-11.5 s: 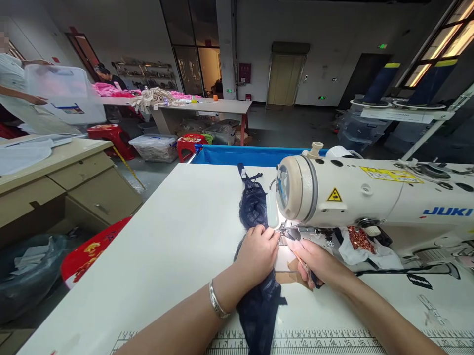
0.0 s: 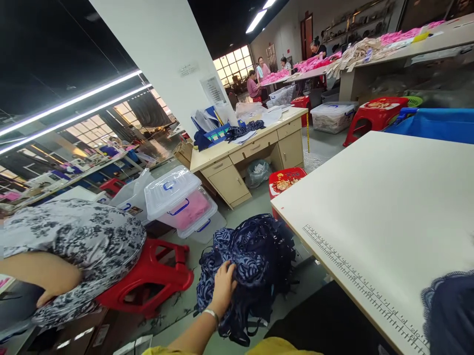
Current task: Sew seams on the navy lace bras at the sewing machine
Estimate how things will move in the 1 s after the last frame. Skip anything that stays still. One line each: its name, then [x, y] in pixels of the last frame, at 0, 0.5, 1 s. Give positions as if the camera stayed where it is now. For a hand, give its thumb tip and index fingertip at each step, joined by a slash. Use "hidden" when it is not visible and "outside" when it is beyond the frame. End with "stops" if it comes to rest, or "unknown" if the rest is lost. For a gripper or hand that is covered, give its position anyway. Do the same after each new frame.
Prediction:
navy lace bra: hidden [224, 253] [285, 219]
left hand: [231, 285]/[236, 267] [205, 243]/[210, 231] [286, 182]/[305, 194]

